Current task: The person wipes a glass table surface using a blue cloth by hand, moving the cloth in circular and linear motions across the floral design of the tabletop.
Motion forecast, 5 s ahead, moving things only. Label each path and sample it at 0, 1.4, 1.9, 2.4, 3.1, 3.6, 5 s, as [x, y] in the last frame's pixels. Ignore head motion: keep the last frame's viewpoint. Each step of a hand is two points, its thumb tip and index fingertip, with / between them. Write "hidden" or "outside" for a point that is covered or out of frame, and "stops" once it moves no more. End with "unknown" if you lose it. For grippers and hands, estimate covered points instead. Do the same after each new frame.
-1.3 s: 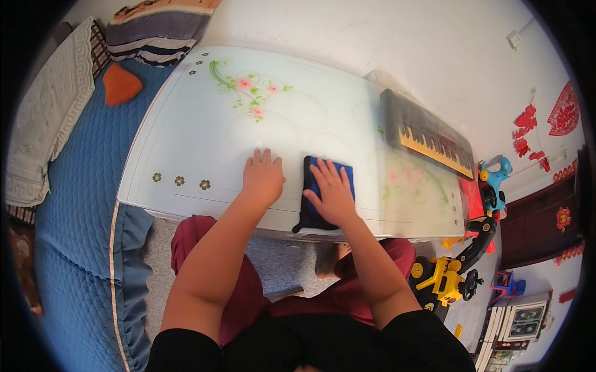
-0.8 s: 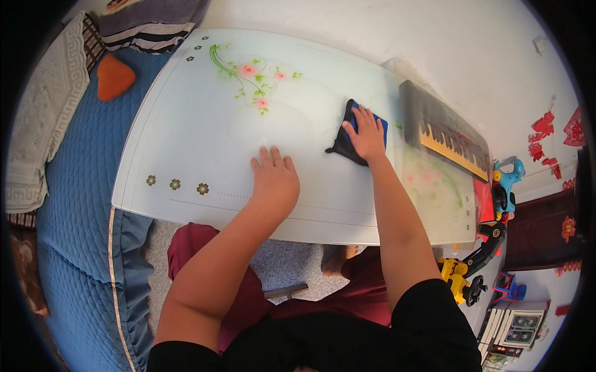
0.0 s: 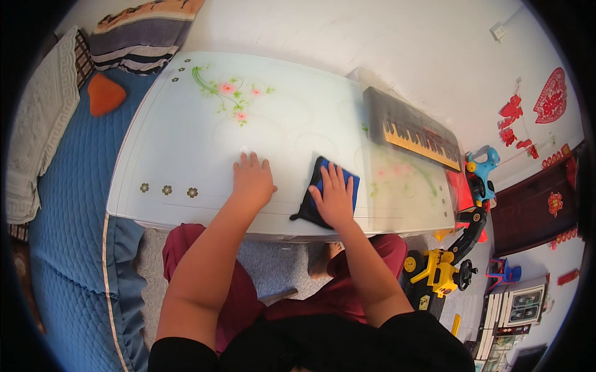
blue and black cloth: [328, 193] [335, 160] [315, 203] [323, 149] [307, 188] [285, 181] [275, 205]
left hand: [272, 188]/[262, 162] [269, 193]/[262, 163] [271, 192]/[263, 162] [268, 189]/[264, 164] [266, 184]/[265, 164] [262, 173]/[263, 148] [276, 165]/[281, 151]
right hand: [311, 188]/[325, 168] [319, 153]/[331, 137] [294, 205]/[302, 177] [305, 142]/[318, 126] [287, 186]/[298, 161] [266, 182]/[272, 153] [264, 194]/[261, 180]

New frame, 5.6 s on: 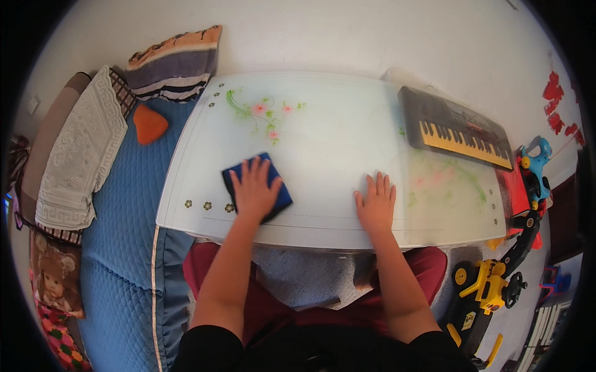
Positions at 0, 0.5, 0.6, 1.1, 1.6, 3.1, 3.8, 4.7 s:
blue and black cloth: [257, 188] [219, 178] [232, 183] [279, 209] [183, 193] [205, 180] [301, 189] [226, 179]
left hand: [279, 180]/[264, 161] [237, 161]/[221, 151] [250, 170]/[234, 157] [303, 202]/[289, 179] [196, 179]/[182, 168] [221, 166]/[206, 154] [325, 184]/[313, 162] [244, 168]/[229, 153]

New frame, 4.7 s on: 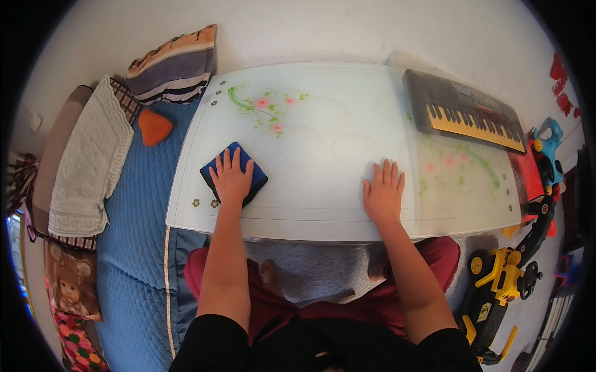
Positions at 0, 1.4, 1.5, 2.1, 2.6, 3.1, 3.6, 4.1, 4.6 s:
blue and black cloth: [234, 175] [339, 149] [337, 138] [342, 184] [339, 179] [341, 165] [343, 153] [354, 203] [359, 144]
left hand: [251, 162]/[236, 149] [318, 172]/[315, 156] [315, 172]/[311, 158] [305, 163]/[300, 152] [301, 168]/[295, 159] [315, 176]/[309, 166] [309, 164]/[302, 156] [308, 170]/[301, 162] [312, 178]/[305, 168]
right hand: [367, 182]/[378, 165] [309, 141]/[313, 122] [308, 128]/[314, 111] [317, 198]/[305, 179] [315, 181]/[322, 156] unknown

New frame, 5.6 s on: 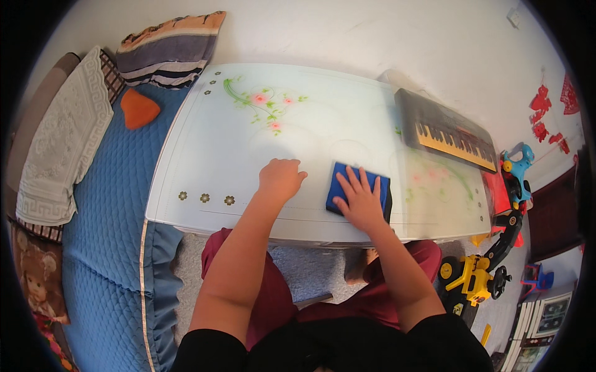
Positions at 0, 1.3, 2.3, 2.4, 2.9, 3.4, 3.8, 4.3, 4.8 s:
blue and black cloth: [359, 193] [370, 136] [357, 196] [355, 203] [325, 158] [298, 116] [306, 132] [332, 206] [328, 176]
left hand: [304, 175]/[297, 166] [309, 194]/[302, 180] [312, 195]/[305, 175] [311, 196]/[303, 176] [306, 184]/[293, 175] [291, 166]/[279, 163] [287, 160]/[278, 155] [288, 169]/[281, 163] [291, 168]/[283, 163]
right hand: [335, 200]/[340, 175] [349, 131]/[358, 118] unknown

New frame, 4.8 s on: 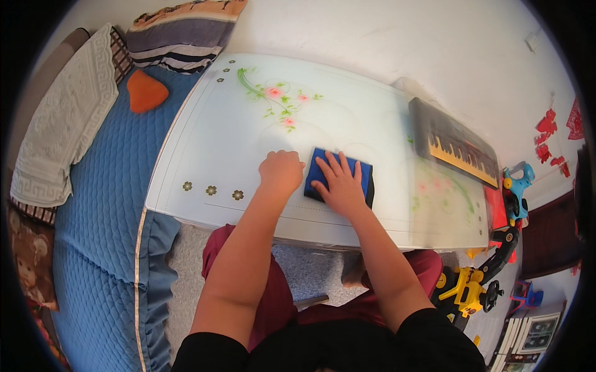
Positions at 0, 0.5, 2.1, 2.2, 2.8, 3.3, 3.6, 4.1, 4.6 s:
blue and black cloth: [339, 178] [339, 129] [382, 147] [382, 145] [385, 171] [381, 185] [378, 194] [381, 150] [385, 150]
left hand: [302, 166]/[294, 160] [308, 170]/[297, 166] [310, 185]/[295, 174] [310, 185]/[295, 174] [309, 182]/[296, 168] [309, 190]/[299, 164] [308, 192]/[298, 164] unknown
right hand: [314, 183]/[320, 159] [315, 125]/[325, 110] [362, 143]/[370, 128] [363, 141]/[371, 127] [365, 167]/[376, 150] unknown

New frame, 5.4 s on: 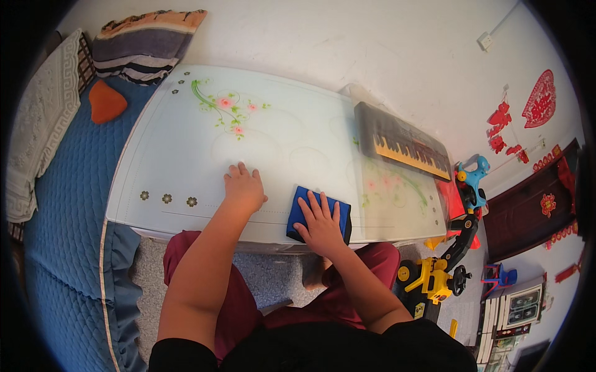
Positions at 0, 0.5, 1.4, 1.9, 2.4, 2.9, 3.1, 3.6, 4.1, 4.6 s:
blue and black cloth: [313, 167] [298, 178] [292, 157] [291, 211] [273, 177] [259, 136] [258, 137] [279, 188] [293, 208] [289, 157]
left hand: [264, 199]/[251, 171] [263, 202]/[251, 172] [255, 179]/[246, 174] [256, 181]/[249, 171] [256, 174]/[251, 158] [253, 169]/[249, 149] [250, 166]/[246, 148] [247, 166]/[243, 151] [249, 181]/[242, 176] [257, 191]/[246, 175]

